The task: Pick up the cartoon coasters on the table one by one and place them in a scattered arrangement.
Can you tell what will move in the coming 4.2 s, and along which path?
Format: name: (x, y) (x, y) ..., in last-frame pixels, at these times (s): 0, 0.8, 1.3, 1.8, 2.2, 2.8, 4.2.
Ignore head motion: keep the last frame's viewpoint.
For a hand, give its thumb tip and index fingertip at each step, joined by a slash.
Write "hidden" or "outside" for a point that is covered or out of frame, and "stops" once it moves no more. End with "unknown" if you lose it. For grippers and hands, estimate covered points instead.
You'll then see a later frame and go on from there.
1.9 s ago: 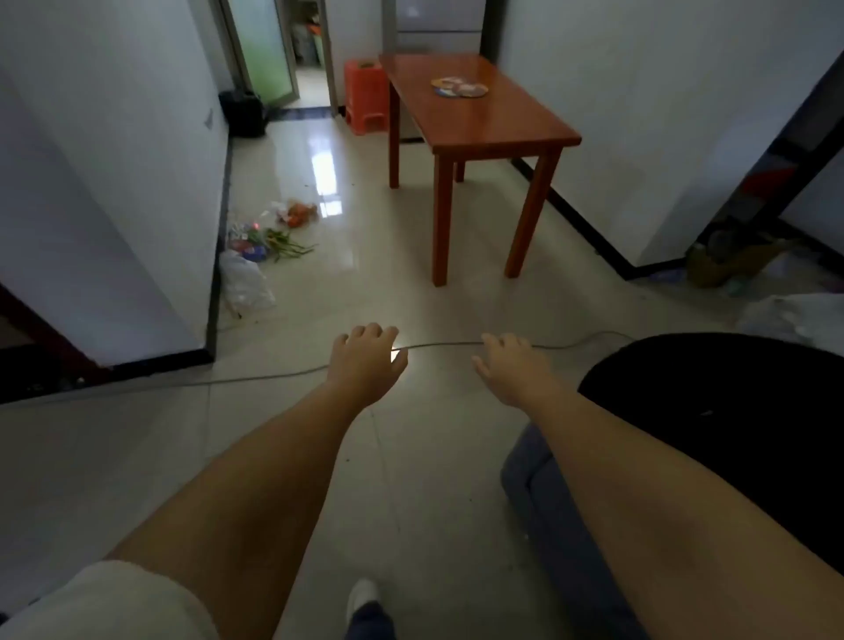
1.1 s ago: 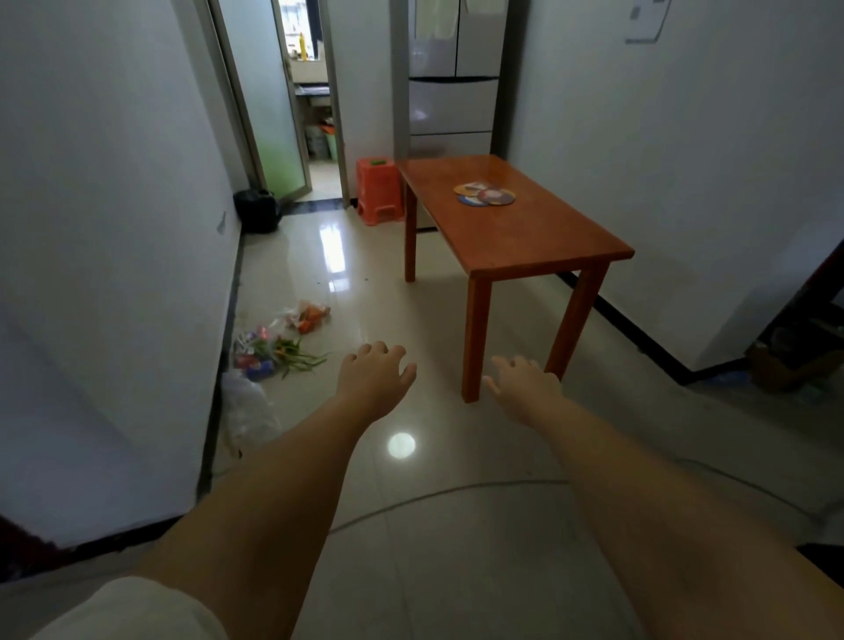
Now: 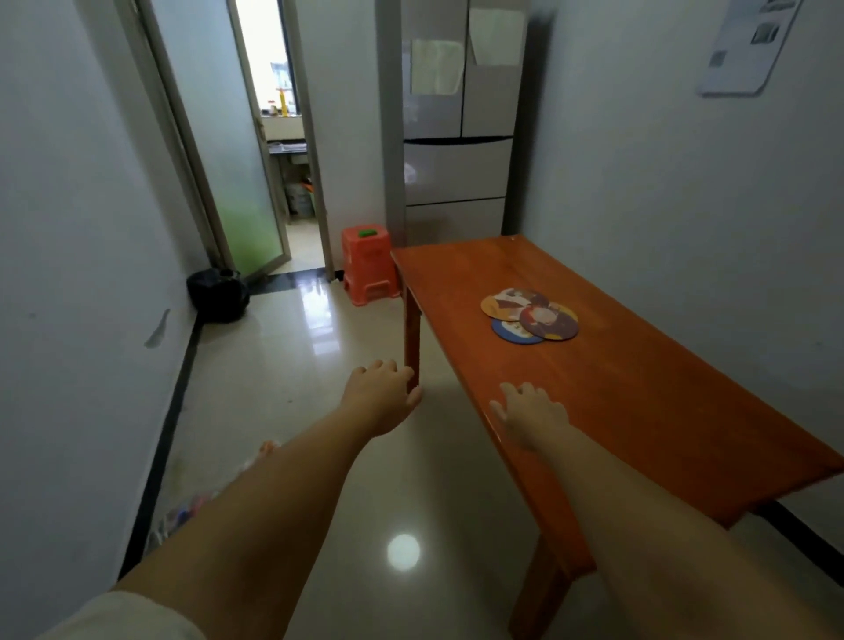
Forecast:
purple coaster with pink bear: (549, 322) (549, 322) (549, 322) (548, 330) (539, 307) (452, 267) (441, 271)
left hand: (420, 385)/(405, 376) (501, 291)/(494, 288) (529, 296)/(526, 298) (530, 315)/(524, 319) (517, 300)/(515, 295) (434, 265)/(432, 258) (493, 287)/(493, 291)
right hand: (494, 399)/(503, 390) (551, 308)/(563, 310) (567, 323)/(584, 329) (571, 335)/(573, 342) (565, 314)/(564, 314) (472, 270)/(473, 269) (537, 309)/(538, 315)

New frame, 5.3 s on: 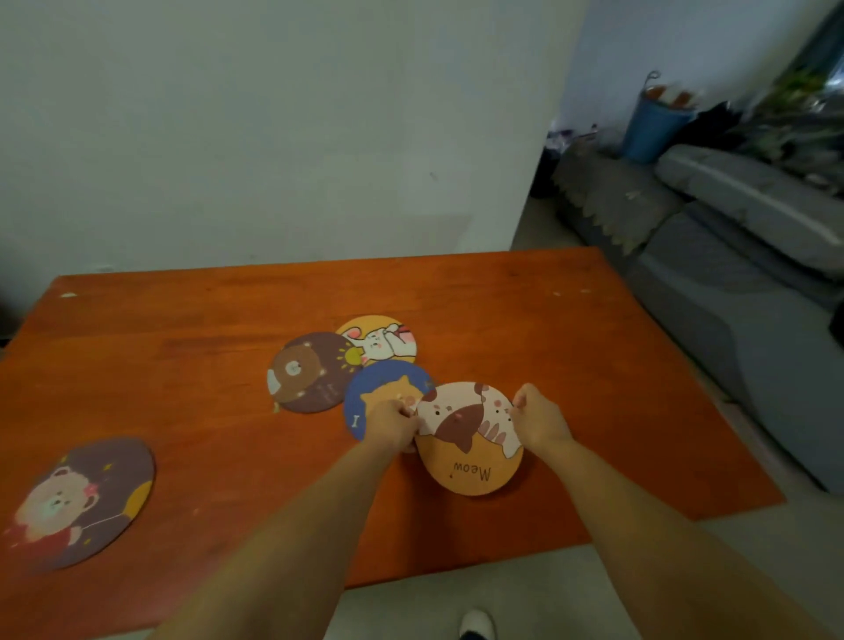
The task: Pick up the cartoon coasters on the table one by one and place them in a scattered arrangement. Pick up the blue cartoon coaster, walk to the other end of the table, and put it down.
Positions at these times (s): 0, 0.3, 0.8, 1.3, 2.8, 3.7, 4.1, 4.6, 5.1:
orange Meow cat coaster: (468, 438) (525, 439) stops
blue dog coaster: (384, 396) (384, 396) (384, 396) (384, 396) (784, 409) (800, 299) (743, 277) (637, 304) (608, 344)
left hand: (414, 420)/(414, 425) (471, 423)/(476, 425) (467, 427)/(468, 429) (335, 411)/(339, 421) (692, 377)/(709, 382) (738, 296)/(753, 292) (698, 294)/(718, 289) (620, 340)/(635, 332) (606, 393)/(623, 377)
right hand: (515, 405)/(515, 410) (563, 408)/(566, 413) (561, 413)/(566, 412) (439, 378)/(445, 378) (826, 403)/(837, 408) (824, 292)/(834, 293) (742, 258)/(753, 256) (619, 274)/(623, 272) (576, 318)/(588, 310)

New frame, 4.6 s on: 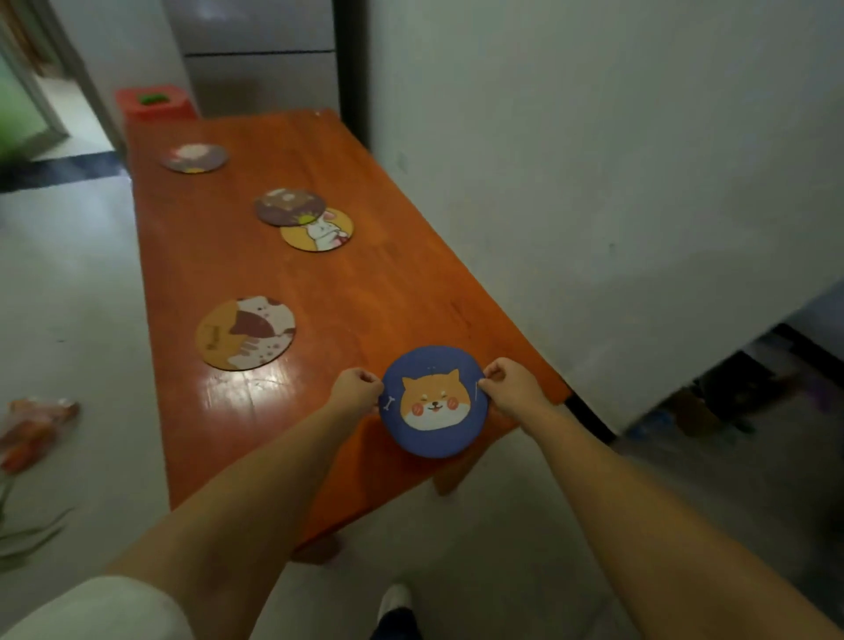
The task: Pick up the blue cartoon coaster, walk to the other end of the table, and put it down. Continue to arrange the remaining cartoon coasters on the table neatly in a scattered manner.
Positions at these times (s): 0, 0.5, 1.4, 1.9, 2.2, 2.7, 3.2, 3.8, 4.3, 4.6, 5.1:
blue dog coaster: (434, 401) (384, 397) stops
brown coaster with bear and sun: (289, 207) (289, 207) (289, 207) (289, 207) (289, 207) (289, 207) (289, 207) (289, 207) (295, 216) (298, 205) (306, 199)
left hand: (375, 390)/(376, 390) (321, 405)/(324, 396) (446, 273)/(434, 275) (579, 275)/(579, 276) (563, 260)/(563, 261) (485, 203)/(487, 204) (393, 212)/(394, 214) (326, 232)/(333, 228) (295, 236)/(302, 228) (298, 232)/(298, 219) (309, 226)/(315, 214)
right hand: (480, 380)/(485, 382) (423, 374)/(427, 372) (516, 280)/(526, 284) (648, 273)/(651, 276) (616, 253)/(616, 255) (535, 190)/(537, 194) (423, 168)/(424, 170) (339, 186)/(337, 190) (294, 189)/(289, 189) (296, 195)/(302, 179) (297, 187)/(301, 173)

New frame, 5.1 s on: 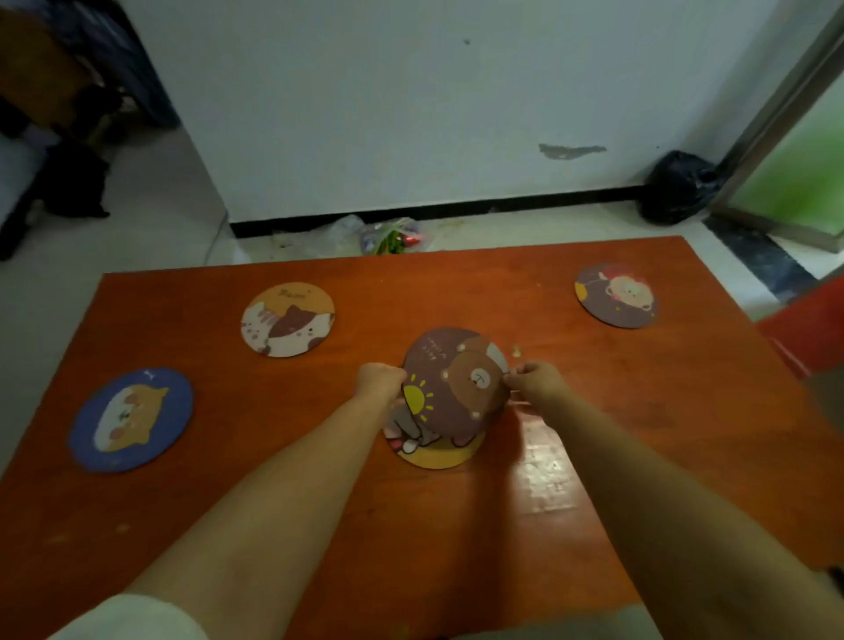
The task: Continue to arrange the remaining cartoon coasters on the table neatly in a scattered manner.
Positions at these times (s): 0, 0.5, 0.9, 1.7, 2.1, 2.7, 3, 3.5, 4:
brown coaster with bear and sun: (455, 383) (307, 487) (266, 532) (268, 524) stops
yellow rabbit coaster: (433, 437) (433, 437) (433, 437) (433, 437) (436, 417) (492, 439) (594, 448) (716, 467) (687, 461)
left hand: (403, 381)/(402, 382) (245, 490)/(249, 490) (199, 531)/(210, 526) (351, 416)/(343, 429) (382, 403)/(383, 405) (439, 419)/(439, 416) (541, 425)/(539, 423) (662, 462)/(677, 465) (643, 460)/(622, 458)
right hand: (507, 383)/(517, 383) (366, 464)/(370, 469) (331, 510)/(328, 519) (474, 423)/(471, 430) (495, 409)/(497, 423) (546, 429)/(553, 432) (650, 440)/(661, 443) (749, 435)/(762, 438) (723, 434)/(734, 435)

